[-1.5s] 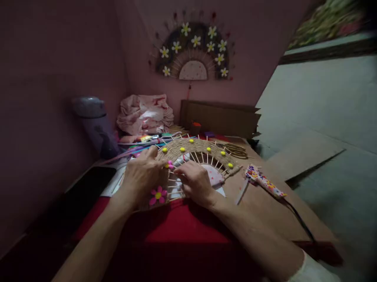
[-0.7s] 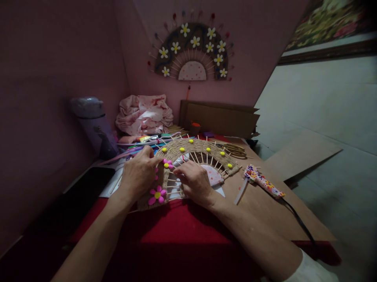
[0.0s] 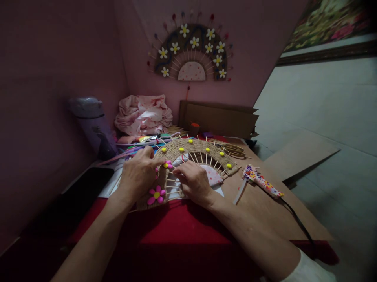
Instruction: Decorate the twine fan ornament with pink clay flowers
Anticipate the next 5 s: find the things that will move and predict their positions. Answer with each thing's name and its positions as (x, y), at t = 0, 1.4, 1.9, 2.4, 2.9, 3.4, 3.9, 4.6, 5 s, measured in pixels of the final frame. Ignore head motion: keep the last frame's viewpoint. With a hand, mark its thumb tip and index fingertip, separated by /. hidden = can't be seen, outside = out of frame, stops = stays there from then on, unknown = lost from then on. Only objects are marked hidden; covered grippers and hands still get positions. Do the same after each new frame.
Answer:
pink clay lump: hidden (191, 158) (184, 159) (185, 161) (185, 160) (181, 161) (178, 162) (180, 160) (177, 161)
left hand: (154, 164)/(164, 163) (195, 154)/(191, 153) (191, 161)/(185, 159) (188, 160)/(184, 160) (186, 157)/(182, 156) (188, 160)/(183, 161) (187, 162)/(181, 162) (183, 155)/(182, 157) (186, 155)/(186, 159)
right hand: (179, 174)/(175, 176) (190, 162)/(192, 154) (186, 165)/(184, 163) (186, 166)/(185, 165) (186, 163)/(186, 161) (187, 164)/(185, 164) (186, 167)/(182, 167) (193, 155)/(191, 156) (196, 154)/(193, 158)

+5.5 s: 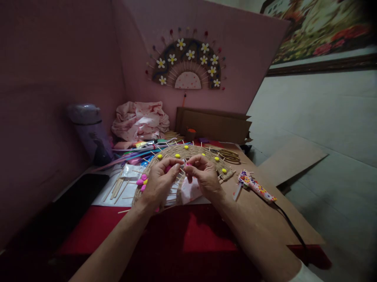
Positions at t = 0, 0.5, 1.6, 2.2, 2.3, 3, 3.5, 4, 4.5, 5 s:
pink clay lump: (169, 168) hidden (154, 168) (150, 166) (150, 166) (162, 156) (163, 180) hidden hidden hidden
left hand: (184, 164)/(184, 165) (182, 161)/(177, 168) (155, 149)/(157, 159) (152, 150)/(154, 154) (150, 150)/(153, 159) (166, 152)/(164, 156) (178, 160)/(175, 161) (184, 163)/(179, 173) (186, 164)/(181, 175) (180, 160)/(177, 171)
right hand: (184, 167)/(188, 165) (191, 163)/(187, 157) (194, 159)/(194, 157) (195, 157)/(196, 158) (195, 157)/(197, 158) (191, 161)/(190, 163) (189, 164)/(186, 168) (184, 174)/(181, 165) (184, 172)/(183, 169) (185, 172)/(185, 171)

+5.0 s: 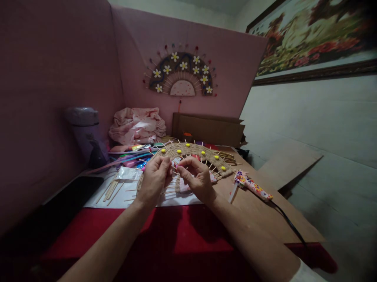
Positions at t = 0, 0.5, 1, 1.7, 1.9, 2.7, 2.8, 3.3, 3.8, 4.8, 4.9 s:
left hand: (173, 157)/(171, 168) (175, 165)/(172, 159) (176, 163)/(174, 160) (178, 164)/(175, 162) (177, 163)/(175, 162) (167, 170)/(168, 156) (167, 171)/(166, 156) (179, 160)/(175, 172) stops

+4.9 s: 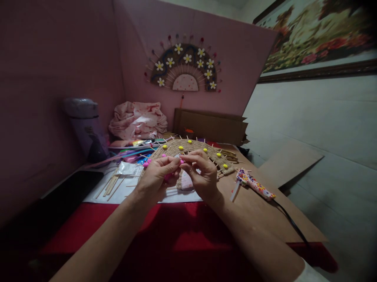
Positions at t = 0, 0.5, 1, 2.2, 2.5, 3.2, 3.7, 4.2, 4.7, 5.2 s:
right hand: (181, 165)/(180, 158) (183, 163)/(180, 160) (182, 163)/(180, 161) (182, 163)/(180, 160) (182, 163)/(181, 161) (184, 162)/(181, 160) (187, 159)/(183, 161) (183, 162)/(183, 161) stops

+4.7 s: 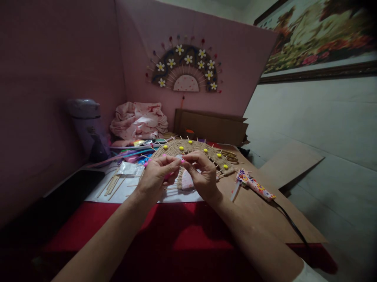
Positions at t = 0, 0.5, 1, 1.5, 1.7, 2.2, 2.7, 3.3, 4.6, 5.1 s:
small pink clay petal: (182, 161) (181, 161) (181, 160) (179, 161) (166, 152) (165, 155) (164, 156) stops
left hand: (183, 160)/(179, 166) (180, 156)/(177, 165) (181, 156)/(176, 166) (180, 155)/(177, 165) (170, 150)/(167, 154) (163, 154)/(162, 152) (160, 156)/(162, 158) (158, 157)/(163, 159) stops
right hand: (183, 163)/(182, 162) (184, 161)/(182, 161) (183, 162)/(182, 162) (181, 162)/(180, 161) (183, 162)/(180, 157) (178, 161)/(175, 162) (176, 161)/(176, 164) (175, 163)/(176, 165) (173, 165)/(175, 166) (179, 164)/(175, 166)

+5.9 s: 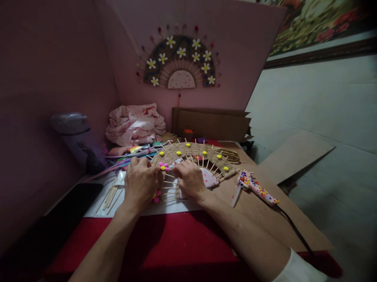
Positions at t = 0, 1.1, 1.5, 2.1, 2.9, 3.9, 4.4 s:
pink clay lump: hidden hidden hidden (149, 162) (172, 170) (170, 174) (166, 169)
left hand: (157, 170)/(160, 173) (161, 170)/(161, 174) (160, 168)/(162, 164) (158, 160)/(154, 150) (174, 169)/(173, 168) (171, 172)/(166, 171) (167, 165)/(167, 162)
right hand: (177, 171)/(173, 173) (178, 170)/(174, 173) (178, 172)/(173, 173) (180, 167)/(174, 165) (175, 175)/(173, 171) (171, 178)/(170, 177) (175, 171)/(174, 168)

